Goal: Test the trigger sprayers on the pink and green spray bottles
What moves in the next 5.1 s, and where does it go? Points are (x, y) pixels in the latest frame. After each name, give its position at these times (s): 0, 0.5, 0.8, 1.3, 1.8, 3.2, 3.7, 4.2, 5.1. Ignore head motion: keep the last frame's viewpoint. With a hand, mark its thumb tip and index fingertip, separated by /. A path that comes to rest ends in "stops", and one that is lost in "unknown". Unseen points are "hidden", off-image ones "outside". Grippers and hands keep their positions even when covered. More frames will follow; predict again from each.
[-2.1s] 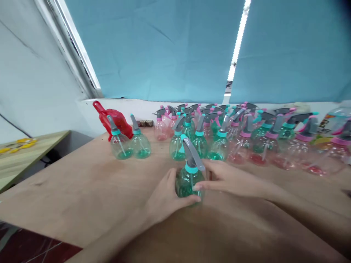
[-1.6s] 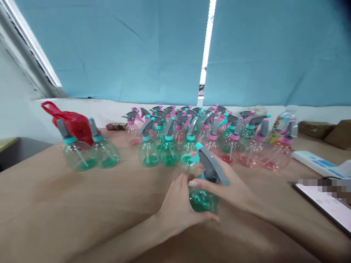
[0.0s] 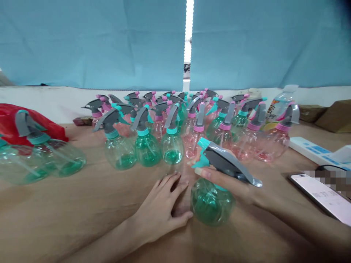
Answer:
left hand: (190, 216)/(190, 185) (191, 216)/(190, 187) (190, 216)/(189, 186) (190, 215)/(189, 186) (190, 217)/(188, 186) (187, 207)/(186, 181) stops
right hand: (196, 171)/(201, 175) (193, 173)/(194, 185) (194, 173)/(193, 183) (194, 174)/(198, 186) (195, 174)/(185, 177) (198, 173)/(187, 166) (197, 175)/(189, 162) (197, 173)/(195, 179) (197, 176)/(198, 184)

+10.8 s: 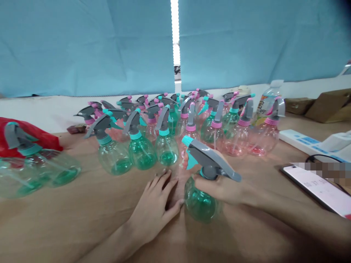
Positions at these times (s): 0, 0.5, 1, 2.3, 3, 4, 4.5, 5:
green spray bottle with grey trigger head: (203, 194) (195, 201) (112, 242) (85, 170) (87, 161) stops
green spray bottle with grey trigger head: (114, 155) (114, 155) (114, 155) (114, 162) (103, 185) (175, 224) (208, 198) (210, 187)
left hand: (180, 200)/(179, 180) (178, 224)/(180, 191) (126, 253)/(101, 215) (80, 182)/(69, 166) (81, 176)/(68, 158) outside/(170, 196) (228, 228)/(198, 174) (195, 217)/(189, 180)
right hand: (201, 180)/(196, 169) (180, 180)/(170, 161) (73, 227)/(68, 196) (96, 157)/(114, 144) (86, 176)/(104, 170) (159, 232)/(162, 189) (191, 170)/(185, 158) (198, 158)/(192, 155)

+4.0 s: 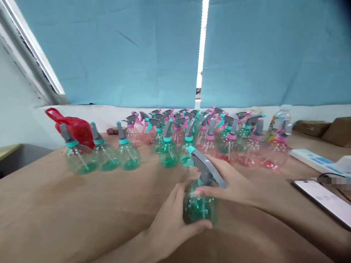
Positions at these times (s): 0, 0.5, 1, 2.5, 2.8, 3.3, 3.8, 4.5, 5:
green spray bottle with grey trigger head: (201, 201) (225, 187) (227, 178) (228, 173) stops
left hand: (210, 225)/(197, 180) (241, 210)/(217, 170) (212, 206)/(208, 177) (206, 199)/(202, 178) stops
right hand: (195, 195)/(194, 172) (215, 161)/(210, 154) (219, 155)/(214, 153) (218, 155)/(212, 149) (218, 155)/(213, 147) (217, 158)/(212, 146) (217, 158)/(211, 144) (217, 158)/(211, 145) (218, 155)/(219, 156)

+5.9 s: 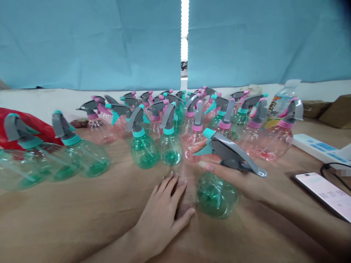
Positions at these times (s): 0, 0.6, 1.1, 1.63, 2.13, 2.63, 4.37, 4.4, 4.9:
right hand: (201, 166)/(194, 146) (202, 167)/(200, 150) (203, 167)/(200, 152) (203, 165)/(200, 155) (203, 163)/(220, 168) (203, 164)/(199, 151) (209, 171)/(201, 163) (209, 171)/(201, 164) (213, 173)/(203, 161)

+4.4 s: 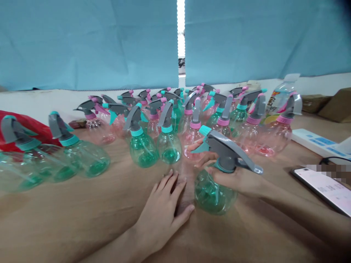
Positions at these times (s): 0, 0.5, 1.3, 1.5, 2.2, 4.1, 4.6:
right hand: (207, 168)/(199, 162) (211, 170)/(201, 159) (207, 168)/(191, 144) (206, 167)/(193, 148) (206, 167)/(203, 171) (211, 170)/(196, 156) (207, 170)/(191, 152)

